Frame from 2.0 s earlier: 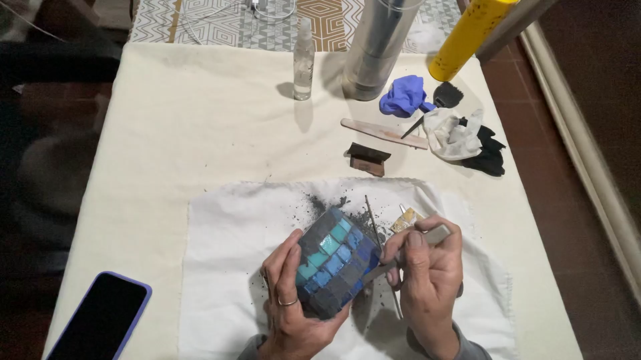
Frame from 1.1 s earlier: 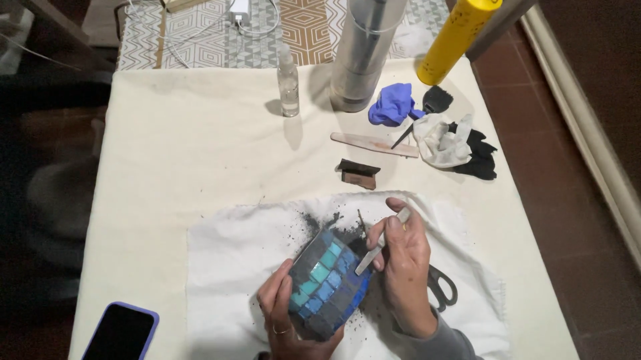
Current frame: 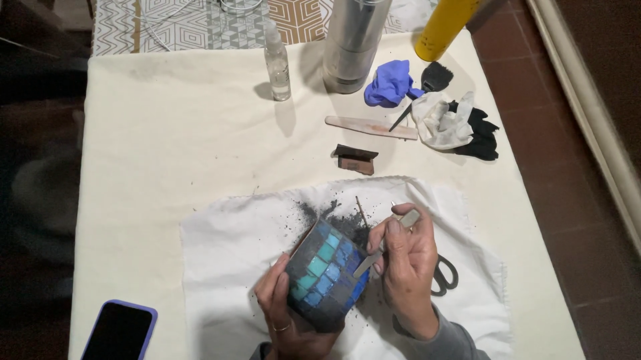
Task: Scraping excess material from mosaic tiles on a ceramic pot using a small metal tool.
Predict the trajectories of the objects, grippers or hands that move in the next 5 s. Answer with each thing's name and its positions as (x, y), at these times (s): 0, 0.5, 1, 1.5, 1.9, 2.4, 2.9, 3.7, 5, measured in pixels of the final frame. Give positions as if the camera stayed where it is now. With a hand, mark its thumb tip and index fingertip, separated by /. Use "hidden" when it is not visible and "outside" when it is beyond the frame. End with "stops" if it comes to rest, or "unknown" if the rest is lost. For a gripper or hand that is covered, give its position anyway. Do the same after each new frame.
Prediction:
flat metal scraping tool: (387, 243) (385, 244) (387, 244) (389, 240) (386, 250) (387, 242) (381, 239) (378, 239) (372, 233)
left hand: (342, 295)/(285, 274) (341, 302)/(283, 274) stops
right hand: (392, 225)/(393, 207) (391, 225)/(391, 209) (390, 225)/(393, 209) (394, 222)/(394, 206) (391, 233)/(392, 219) (392, 224)/(393, 209) (386, 221)/(389, 206) (382, 220)/(385, 205) (383, 212)/(379, 197)

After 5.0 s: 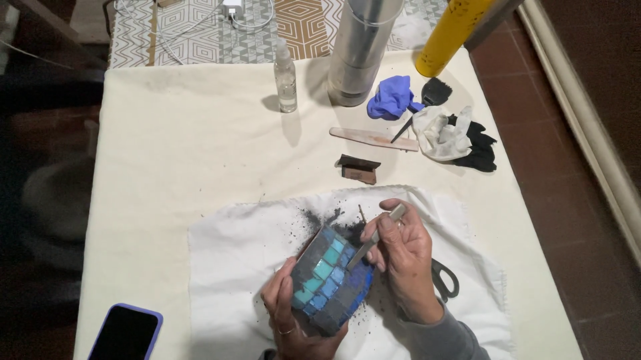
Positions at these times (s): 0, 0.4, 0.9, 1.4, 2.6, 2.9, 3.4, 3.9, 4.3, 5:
flat metal scraping tool: (376, 237) (374, 238) (371, 239) (369, 240) (381, 236) (380, 239) (387, 242) (383, 251) (380, 329) (387, 302)
right hand: (386, 217)/(382, 202) (383, 220)/(380, 205) (376, 224)/(374, 207) (372, 224)/(370, 206) (389, 214)/(386, 197) (385, 220)/(383, 201) (393, 224)/(390, 203) (387, 231)/(385, 211) (369, 334)/(375, 340) (388, 305)/(381, 313)

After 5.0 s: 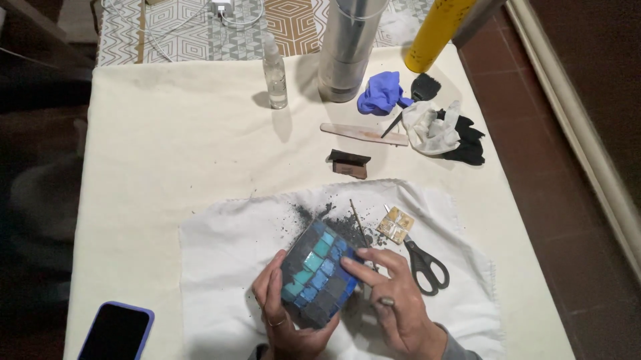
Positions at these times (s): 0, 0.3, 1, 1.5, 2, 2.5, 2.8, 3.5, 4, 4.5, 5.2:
flat metal scraping tool: (377, 296) (394, 282) (398, 344) (385, 327) (369, 318) (373, 319) (388, 327) (370, 322) (369, 321) (372, 323) (378, 327)
left hand: (337, 299)/(278, 271) (335, 301)/(278, 272) (341, 305)/(280, 272) (341, 300)/(274, 268) (336, 306)/(279, 264) (344, 301)/(271, 272) (342, 299)/(270, 270) (337, 313)/(278, 274) (333, 310)/(275, 275) (336, 307)/(276, 275) (339, 304)/(275, 276)
right hand: (377, 299)/(371, 307) (390, 279)/(381, 291) (398, 359)/outside (389, 344)/(382, 334) (395, 343)/(394, 340) (388, 342)/(399, 339) (390, 335)/(385, 334) (396, 343)/(395, 343) (383, 346)/(383, 338) (391, 347)/(393, 342) (398, 352)/(398, 350)

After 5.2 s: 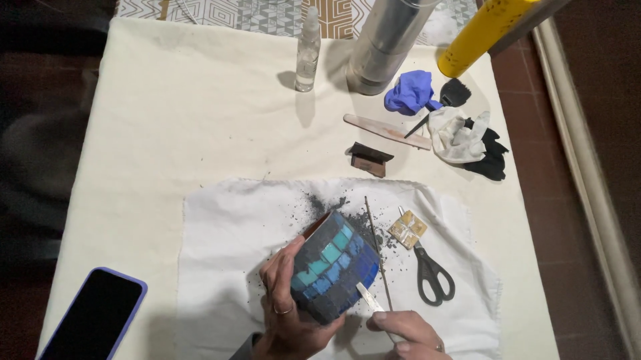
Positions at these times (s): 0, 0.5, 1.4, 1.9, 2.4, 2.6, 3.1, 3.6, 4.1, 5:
flat metal scraping tool: (386, 322) (384, 314) (401, 253) (401, 257) (405, 257) (405, 256) (406, 258) (403, 263) (406, 261) (400, 263)
left hand: (348, 295)/(293, 257) (346, 293)/(295, 256) (350, 295)/(299, 250) (356, 288)/(298, 253) stops
right hand: (404, 349)/(404, 347) (398, 337)/(400, 336) (421, 231)/(414, 214) (423, 236)/(414, 216) (425, 232)/(418, 214) (418, 233)/(397, 253) (423, 235)/(421, 220) (415, 241)/(413, 226) (420, 240)/(422, 228) (412, 246)/(414, 232)

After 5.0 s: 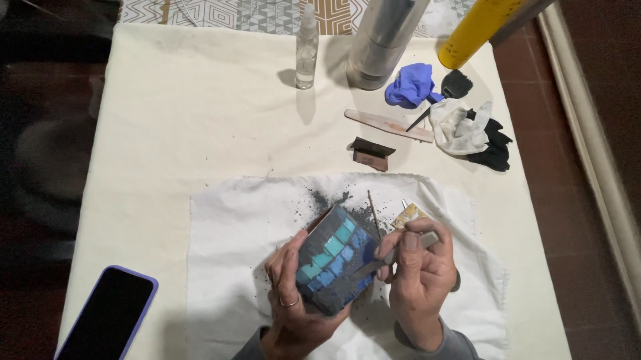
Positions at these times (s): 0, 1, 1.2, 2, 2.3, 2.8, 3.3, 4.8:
flat metal scraping tool: (395, 257) (383, 237) (378, 239) (382, 229) (385, 232) (395, 247) (399, 254) (447, 249)
right hand: (406, 240)/(408, 226) (399, 213)/(393, 199) (391, 215)/(384, 204) (395, 205)/(387, 196) (398, 208)/(392, 196) (407, 227)/(408, 211) (412, 232)/(411, 217) (446, 243)/(475, 226)

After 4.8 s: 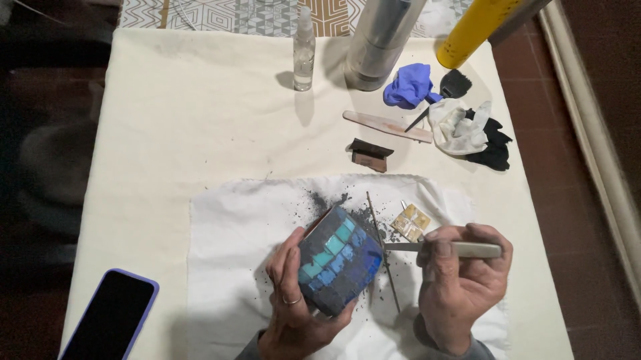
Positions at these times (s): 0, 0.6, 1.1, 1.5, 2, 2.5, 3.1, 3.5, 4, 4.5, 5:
blue mosaic ceramic pot: (339, 260) (306, 231) (328, 272) (330, 269) (338, 265) (335, 254) (329, 253) stops
flat metal scraping tool: (443, 249) (469, 259) (403, 294) (419, 276) (415, 283) (432, 317) (373, 322) (368, 323) (373, 328) (375, 329) (371, 318)
left hand: (353, 288)/(297, 248) (343, 257)/(368, 210) (342, 308)/(280, 263) (336, 307)/(292, 265) (344, 302)/(302, 261) (341, 289)/(303, 222) (345, 282)/(291, 237) (339, 279)/(292, 238) (340, 279)/(292, 238) stops
right hand: (442, 244)/(471, 226) (459, 260)/(458, 247) (365, 302)/(375, 320) (388, 285)/(390, 285) (366, 291)/(377, 287) (416, 309)/(416, 296) (370, 328)/(368, 316) (360, 327)/(363, 313) (368, 337)/(363, 321) (374, 335)/(367, 324) (388, 335)/(370, 309)

